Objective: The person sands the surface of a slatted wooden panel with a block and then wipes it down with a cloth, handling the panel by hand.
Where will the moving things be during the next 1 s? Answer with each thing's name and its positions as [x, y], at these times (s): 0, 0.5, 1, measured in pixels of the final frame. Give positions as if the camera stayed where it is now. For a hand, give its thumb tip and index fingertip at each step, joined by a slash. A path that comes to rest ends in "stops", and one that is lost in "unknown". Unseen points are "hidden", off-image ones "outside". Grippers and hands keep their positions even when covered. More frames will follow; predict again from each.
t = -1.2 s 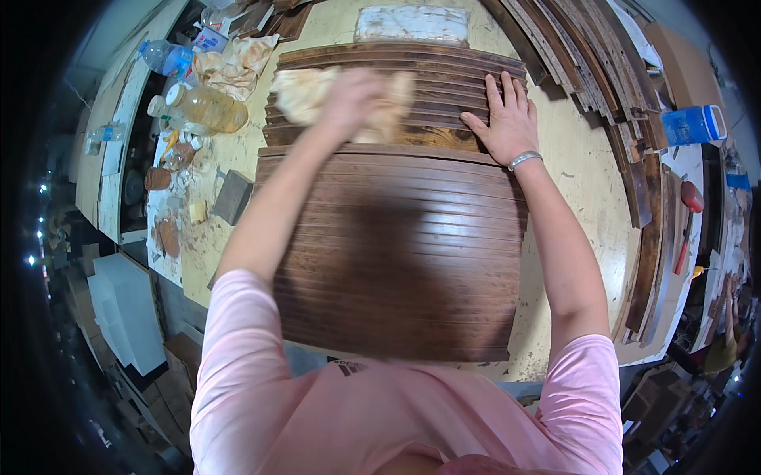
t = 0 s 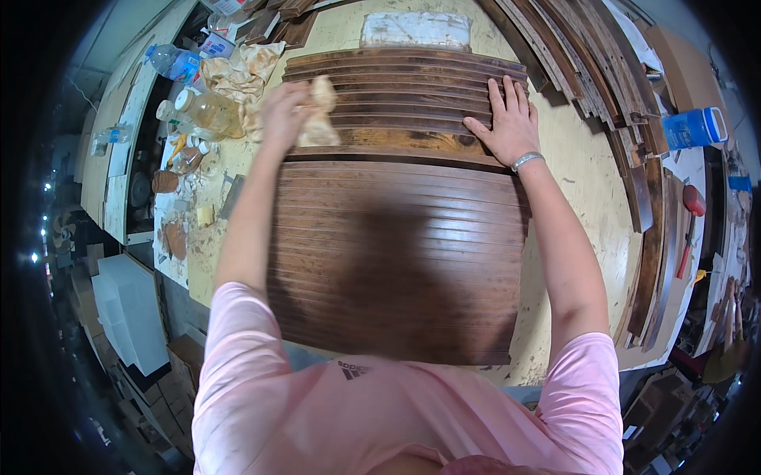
stained cream cloth: [300, 113] [338, 128] [246, 128]
left hand: [314, 108]/[309, 101] [382, 133]/[376, 107] [246, 118]/[249, 109]
right hand: [466, 119]/[493, 80] [459, 131]/[482, 89] [461, 129]/[481, 90]

